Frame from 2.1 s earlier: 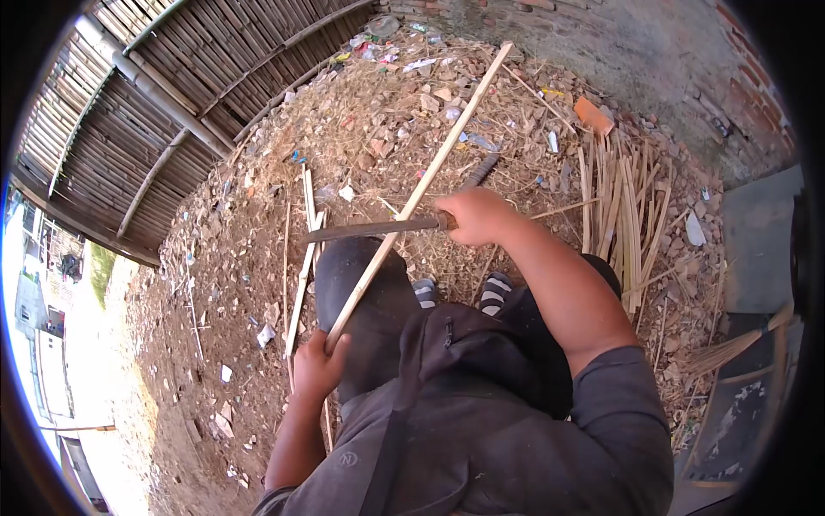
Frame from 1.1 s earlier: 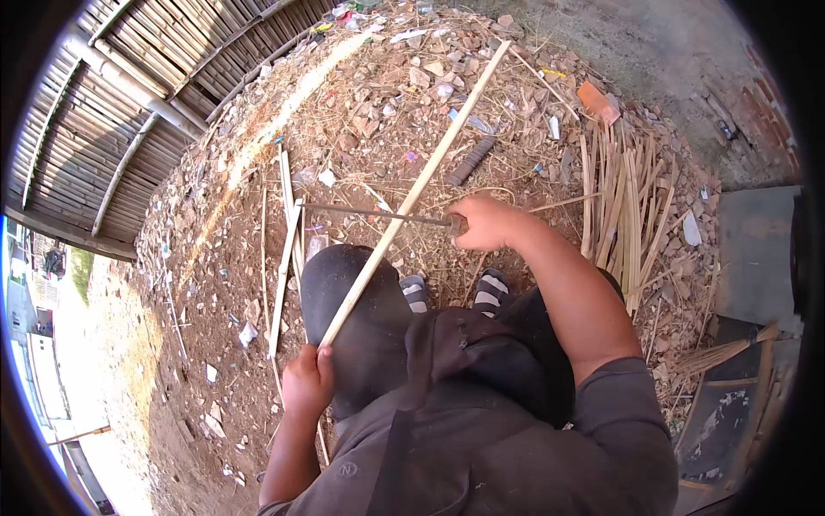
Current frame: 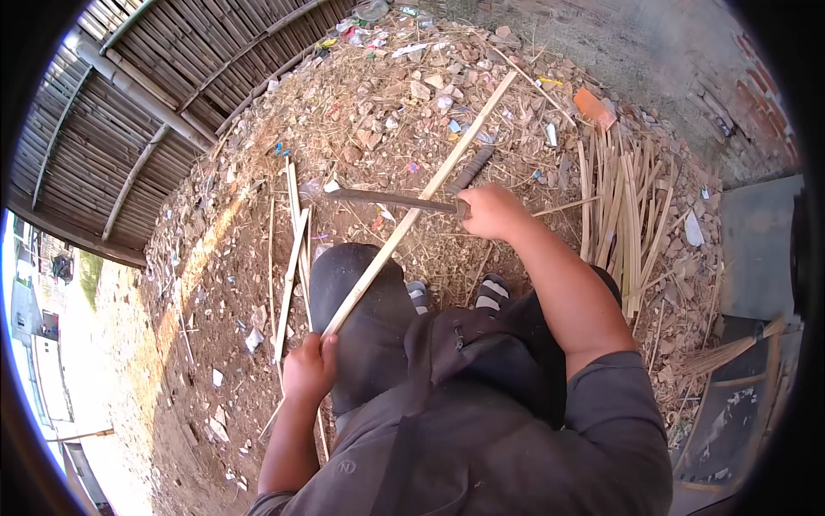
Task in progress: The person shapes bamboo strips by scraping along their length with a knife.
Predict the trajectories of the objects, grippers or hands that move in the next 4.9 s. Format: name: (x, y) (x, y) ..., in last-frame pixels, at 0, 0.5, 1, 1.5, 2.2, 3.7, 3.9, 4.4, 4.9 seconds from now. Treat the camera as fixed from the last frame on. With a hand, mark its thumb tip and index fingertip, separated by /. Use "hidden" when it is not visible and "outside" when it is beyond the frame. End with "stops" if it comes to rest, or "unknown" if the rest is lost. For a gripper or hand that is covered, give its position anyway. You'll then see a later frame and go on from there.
long dark-bladed knife: (402, 201) (415, 179) (409, 178) (380, 249) (408, 180) (436, 156) (403, 222) (437, 168) (445, 159)
left hand: (332, 336)/(320, 350) (330, 340)/(319, 352) (325, 336)/(316, 352) (321, 331)/(317, 346) (316, 331)/(311, 350) (303, 345)/(298, 362) (305, 346)/(299, 362) (301, 349)/(294, 365) (291, 356)/(286, 369)
right hand: (465, 218)/(463, 208) (477, 210)/(476, 202) (473, 216)/(470, 202) (453, 236)/(452, 225) (472, 214)/(470, 206) (492, 198)/(492, 193) (477, 221)/(473, 209) (497, 202)/(492, 196) (502, 197)/(501, 189)

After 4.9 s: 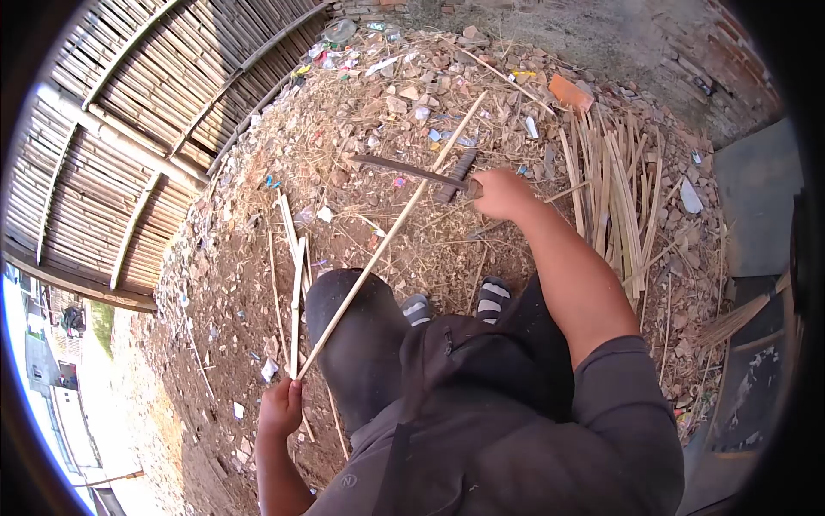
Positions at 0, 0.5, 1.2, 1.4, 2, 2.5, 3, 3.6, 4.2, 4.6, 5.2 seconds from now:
long bamboo strip: (389, 236) (389, 232) (396, 227) (391, 221) (380, 282) (403, 217) (403, 226) (401, 222) (387, 210) (387, 209) (404, 220)
long dark-bladed knife: (419, 173) (443, 138) (457, 133) (441, 138) (395, 213) (367, 271) (376, 239) (390, 198) (379, 198) (392, 187) (378, 224)
left hand: (298, 381)/(295, 394) (295, 385)/(293, 400) (310, 382)/(303, 391) (319, 375)/(311, 388) (306, 407)/(287, 408) (340, 368)/(325, 380) (333, 367)/(323, 380) (329, 362)/(320, 377) (325, 355)/(324, 374) (328, 356)/(323, 374) (326, 360)/(316, 375)
right hand: (481, 201)/(479, 193) (488, 182)/(485, 174) (505, 177)/(508, 157) (483, 185)/(490, 163) (462, 232)/(454, 214) (435, 261)/(431, 250) (442, 246)/(439, 237) (450, 225)/(447, 211) (442, 224)/(441, 215) (452, 214)/(452, 207) (449, 235)/(445, 224)

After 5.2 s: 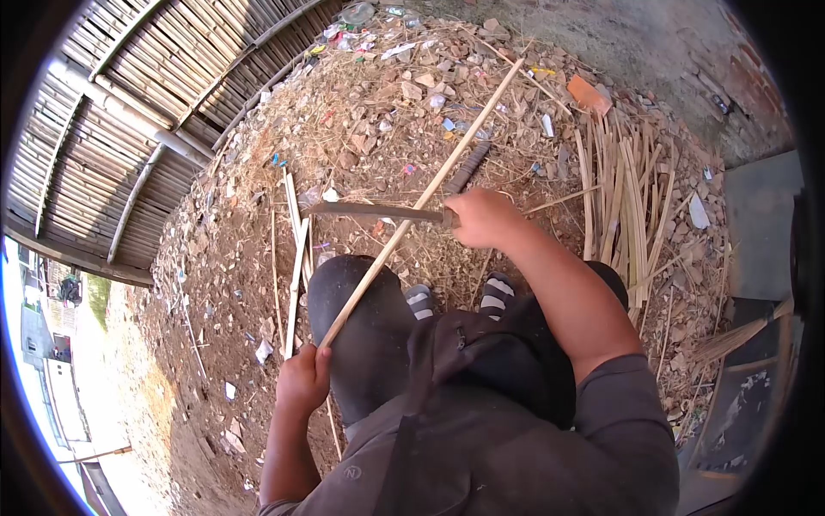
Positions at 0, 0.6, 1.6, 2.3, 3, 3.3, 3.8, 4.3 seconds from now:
long bamboo strip: (416, 209) (411, 202) (421, 203) (426, 195) (418, 210) (417, 212) (419, 215) (411, 231)
long dark-bladed knife: (389, 212) (410, 188) (395, 192) (467, 119) (406, 191) (403, 199) (389, 236) (399, 205)
left hand: (326, 350)/(315, 364) (327, 350)/(318, 365) (326, 351)/(313, 363) (326, 348)/(313, 363) (333, 356)/(323, 367) (333, 367)/(321, 365) (329, 364)/(321, 367) (328, 353)/(318, 360)
right hand: (463, 229)/(459, 216) (472, 212)/(470, 203) (465, 219)/(463, 208) (504, 174)/(510, 165) (477, 212)/(474, 195) (475, 218)/(474, 205) (463, 241)/(460, 233) (466, 222)/(465, 211)

